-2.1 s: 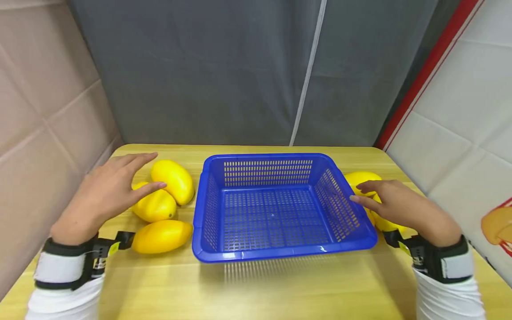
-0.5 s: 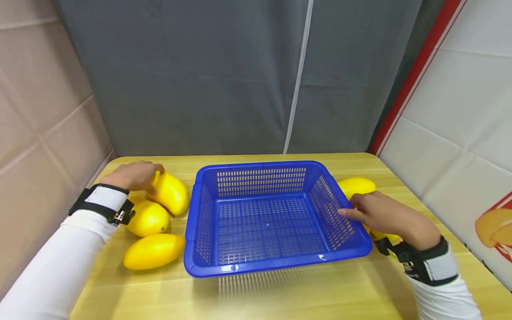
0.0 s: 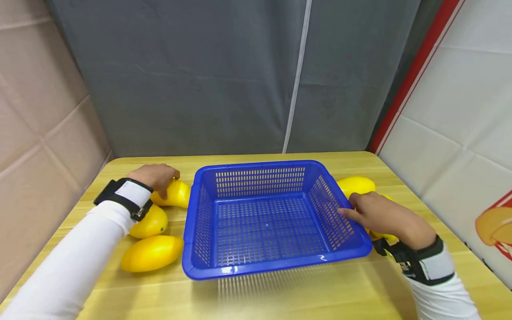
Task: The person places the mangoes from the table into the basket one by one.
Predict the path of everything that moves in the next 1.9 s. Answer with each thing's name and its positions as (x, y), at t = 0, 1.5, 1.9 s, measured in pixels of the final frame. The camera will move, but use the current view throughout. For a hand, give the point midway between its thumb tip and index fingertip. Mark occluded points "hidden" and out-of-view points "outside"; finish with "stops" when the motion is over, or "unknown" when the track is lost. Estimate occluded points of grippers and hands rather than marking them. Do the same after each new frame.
curved yellow mango: (171, 193) (175, 179) (173, 166)
left hand: (169, 189) (172, 179) (167, 163)

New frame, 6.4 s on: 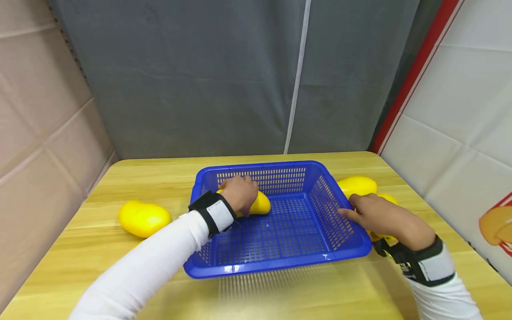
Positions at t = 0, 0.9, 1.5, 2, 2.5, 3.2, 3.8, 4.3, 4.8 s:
left hand: (248, 202) (249, 199) (240, 192) (218, 182) (187, 185) (161, 201) (149, 210) (139, 218) (144, 223)

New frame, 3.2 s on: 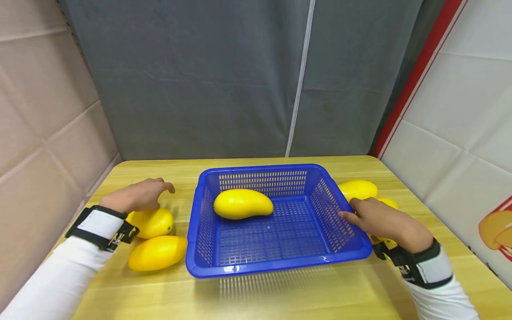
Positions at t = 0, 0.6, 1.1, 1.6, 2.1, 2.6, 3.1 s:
long yellow mango: (150, 221) (150, 221) (145, 222) (146, 220) (148, 215) (160, 191) (167, 172)
left hand: (164, 201) (152, 210) (142, 218) (147, 223) (154, 215) (168, 190) (172, 171)

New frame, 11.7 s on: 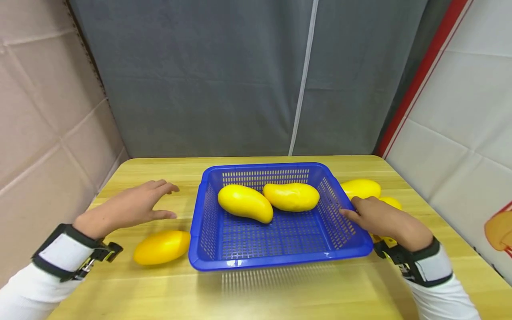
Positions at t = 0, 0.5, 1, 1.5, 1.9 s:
oval orange-yellow mango: (162, 248) (162, 248) (161, 259) (162, 221) (211, 194)
left hand: (175, 207) (173, 238) (170, 261) (169, 223) (217, 195)

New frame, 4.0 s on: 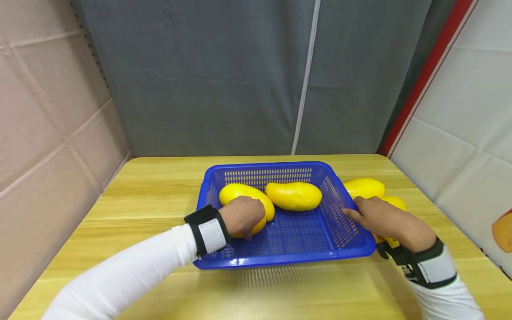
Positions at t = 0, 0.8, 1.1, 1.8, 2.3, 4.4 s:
left hand: (249, 233) (248, 225) (243, 214) (203, 195) (203, 202) (202, 202)
right hand: (350, 214) (350, 215) (350, 215) (349, 216) (351, 213) (396, 227)

